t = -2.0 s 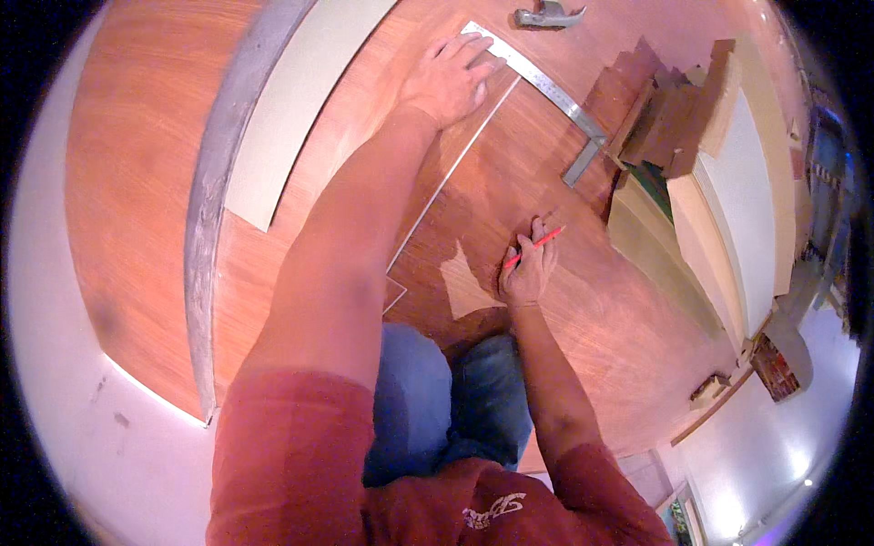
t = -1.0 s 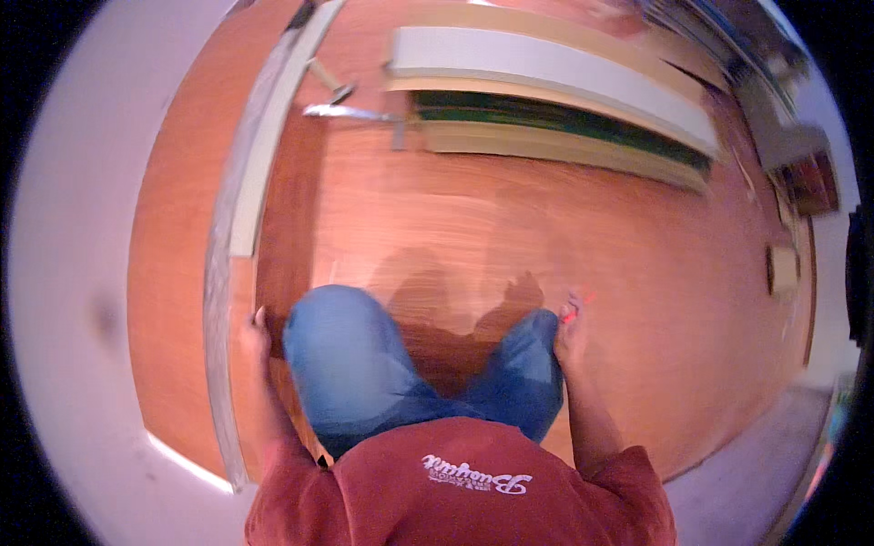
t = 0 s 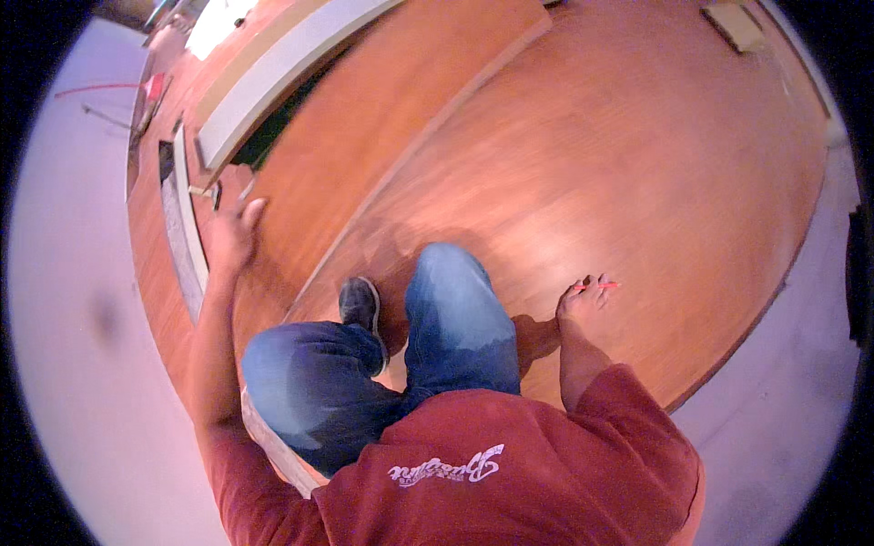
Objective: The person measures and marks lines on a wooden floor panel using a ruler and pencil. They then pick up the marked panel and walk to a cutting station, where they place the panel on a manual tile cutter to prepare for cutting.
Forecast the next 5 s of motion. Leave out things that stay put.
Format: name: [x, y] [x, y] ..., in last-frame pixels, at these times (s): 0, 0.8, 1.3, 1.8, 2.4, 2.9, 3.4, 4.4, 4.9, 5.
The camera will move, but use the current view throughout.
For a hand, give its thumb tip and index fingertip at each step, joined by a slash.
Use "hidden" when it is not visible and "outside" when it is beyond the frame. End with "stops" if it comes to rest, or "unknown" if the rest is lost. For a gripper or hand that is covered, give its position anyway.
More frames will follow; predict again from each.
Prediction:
red pencil: [594, 287] [599, 299] [603, 302] [605, 256] [529, 234] hidden [432, 56] [432, 101] [452, 153] [456, 152]
long wood-grain floor plank: [362, 134] [470, 178] [358, 188] stops
long wood-grain floor plank: [280, 61] [280, 61] [280, 61] [280, 61] [337, 16] [337, 28] [315, 104] [354, 219] [378, 254] [381, 253]
left hand: [259, 203]/[252, 206] [427, 176]/[416, 181] [251, 90]/[251, 95] [233, 150]/[233, 156] [195, 153]/[195, 155] [193, 149]/[200, 150] [212, 282]/[224, 282] [205, 270]/[213, 273] [246, 284]/[252, 286] [247, 277]/[254, 279]
right hand: [581, 284]/[591, 278] [594, 296]/[603, 287] [600, 286]/[612, 283] [596, 240]/[602, 248] unknown

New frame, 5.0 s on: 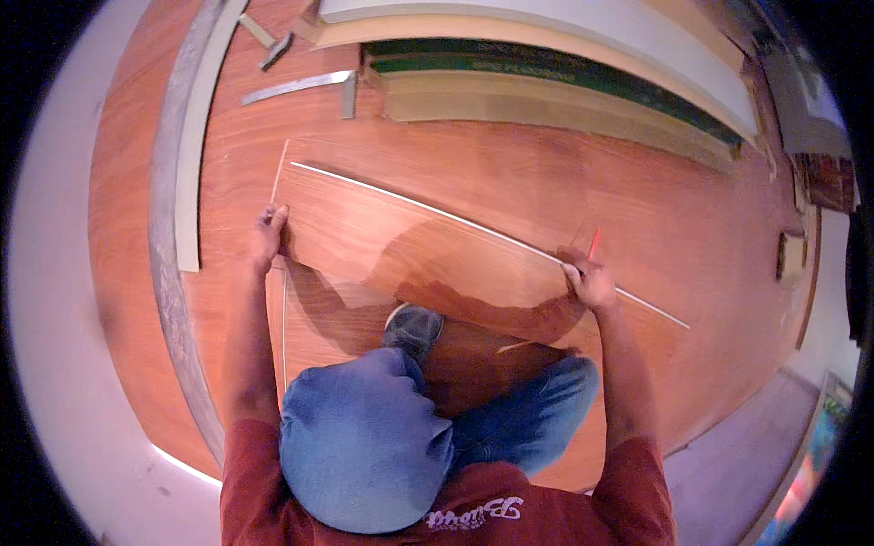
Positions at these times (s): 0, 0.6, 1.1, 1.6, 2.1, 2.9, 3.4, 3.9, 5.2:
red pencil: [593, 253] [596, 384] [601, 369] [614, 366] [619, 367] [625, 372] [627, 374] [613, 383] [602, 371]
long wood-grain floor plank: [451, 266] [473, 291] [498, 272] [502, 277] [445, 267] [440, 276] [441, 280] [501, 296] [551, 301]
left hand: [284, 207]/[287, 210] [235, 205]/[235, 203] [248, 200]/[248, 195] [255, 210]/[255, 205] [268, 220]/[268, 216] [270, 231]/[269, 227] [270, 230]/[269, 226] [256, 228]/[260, 228] [258, 197]/[261, 201]
right hand: [567, 267]/[574, 271] [580, 350]/[584, 361] [603, 332]/[602, 343] [607, 333]/[604, 345] [617, 337]/[612, 339] [622, 341]/[618, 341] [624, 343]/[619, 344] [610, 358]/[603, 360] [596, 342]/[594, 347]

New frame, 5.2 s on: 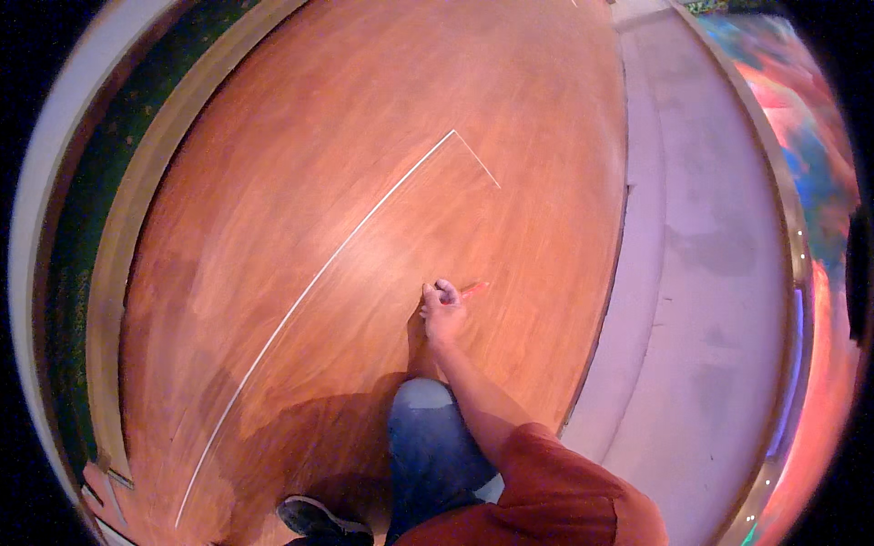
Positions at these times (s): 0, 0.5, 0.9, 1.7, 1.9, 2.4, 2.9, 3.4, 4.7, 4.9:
red pencil: [468, 291] [479, 284] [491, 263] [491, 267] [491, 267] [511, 271] [465, 275] [471, 273] [208, 418] [207, 417]
long wood-grain floor plank: [348, 321] [338, 385] [341, 387] [339, 384] [338, 381] [363, 348] [352, 320] [359, 319] [348, 334] [348, 334]
left hand: [191, 512]/[195, 507] outside [223, 538]/[220, 536] [221, 539]/[218, 537] [221, 537]/[217, 536] [219, 528]/[219, 523] [214, 537]/[214, 529] [216, 537]/[217, 530] [280, 434]/[258, 413] [277, 434]/[258, 414]
right hand: [426, 285]/[434, 283] [449, 274]/[451, 273] [457, 253]/[463, 247] [452, 257]/[457, 252] [453, 255]/[459, 250] [471, 265]/[471, 263] [427, 271]/[436, 269] [432, 268]/[439, 266] [206, 423]/[207, 415] [205, 424]/[206, 417]

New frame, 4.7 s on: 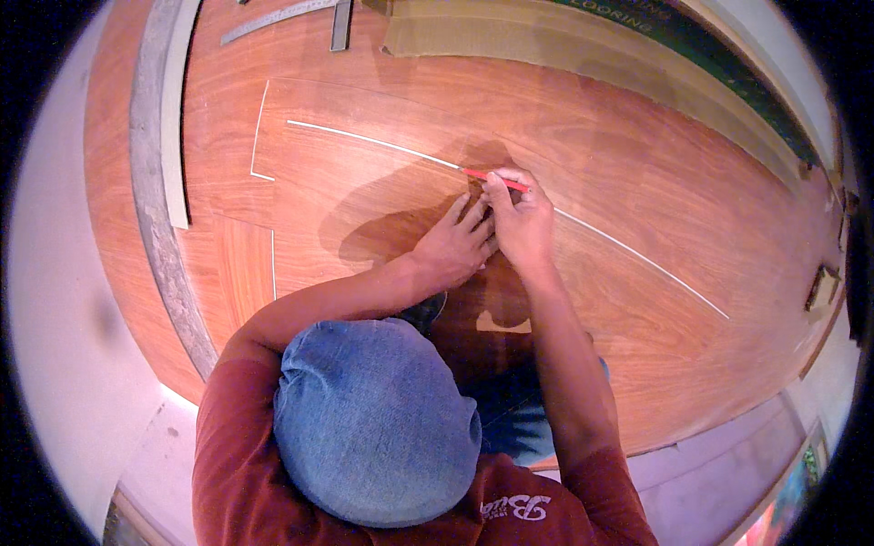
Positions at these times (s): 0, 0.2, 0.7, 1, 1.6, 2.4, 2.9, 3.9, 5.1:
red pencil: [496, 179] [498, 178] [546, 212] [653, 270] [703, 298] [607, 235] [717, 309] [726, 322] [656, 275]
left hand: [484, 264]/[500, 232] [484, 261]/[497, 232] [482, 264]/[507, 228] [482, 268]/[509, 231] [481, 267]/[506, 229] [470, 262]/[494, 223] [453, 255]/[481, 219] [441, 250]/[472, 216] [483, 267]/[505, 231]
right hand: [492, 178]/[494, 176] [490, 177]/[491, 174] [544, 210]/[545, 206] [645, 266]/[646, 264] [699, 299]/[698, 296] [609, 240]/[607, 236] [714, 307]/[715, 306] [725, 319]/[726, 318] [654, 270]/[653, 267]

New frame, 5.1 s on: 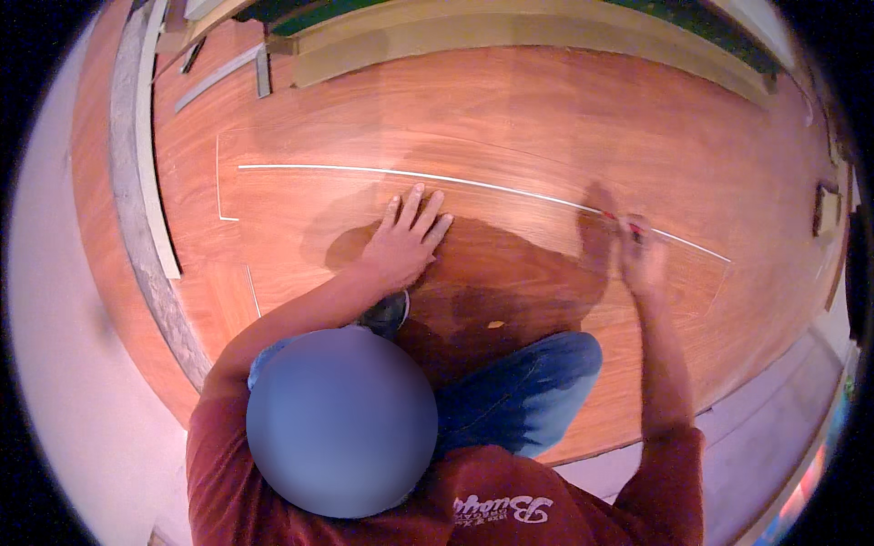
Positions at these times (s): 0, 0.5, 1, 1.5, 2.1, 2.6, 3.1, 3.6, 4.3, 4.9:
red pencil: [627, 227] [534, 222] [538, 282] [586, 281] [659, 70] [602, 318] [582, 285] [613, 187] [636, 281] [613, 288]
long wood-grain floor plank: [471, 161] [471, 161] [471, 161] [471, 161] [471, 161] [471, 161] [476, 156] [438, 144] [475, 115] [488, 155]
long wood-grain floor plank: [464, 235] [464, 235] [467, 206] [474, 167] outside outside stops
short wood-grain floor panel: [229, 298] [229, 298] [229, 298] [229, 298] [229, 298] [229, 298] [229, 298] [229, 298] [258, 314] [270, 315]
left hand: [434, 259]/[447, 217] [386, 229]/[390, 208] [238, 200]/[241, 214] [174, 230]/[194, 216] [125, 69]/[131, 84] [169, 11]/[178, 1] [266, 151]/[264, 154] [213, 195]/[235, 215] [248, 307]/[223, 304] [258, 326]/[251, 317]
right hand: [621, 222]/[622, 219] [532, 216]/[520, 219] [545, 270]/[534, 278] [574, 254]/[567, 268] [622, 41]/[608, 41] [625, 294]/[597, 290] [571, 283]/[576, 268] [585, 214]/[595, 175] [613, 284]/[623, 281] [599, 286]/[602, 292]

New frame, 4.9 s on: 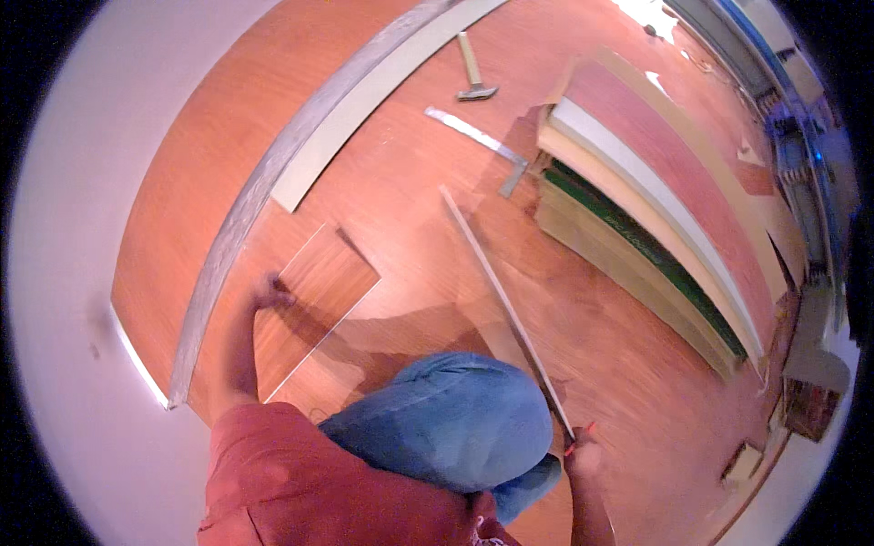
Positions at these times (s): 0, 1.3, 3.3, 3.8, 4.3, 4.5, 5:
red pencil: [580, 437] [737, 518] hidden hidden hidden hidden hidden
long wood-grain floor plank: [512, 317] [619, 284] outside outside hidden outside outside
left hand: [296, 303]/[292, 291] [126, 477]/[123, 444] outside unknown
right hand: [574, 432]/[572, 437] outside/[711, 528] unknown

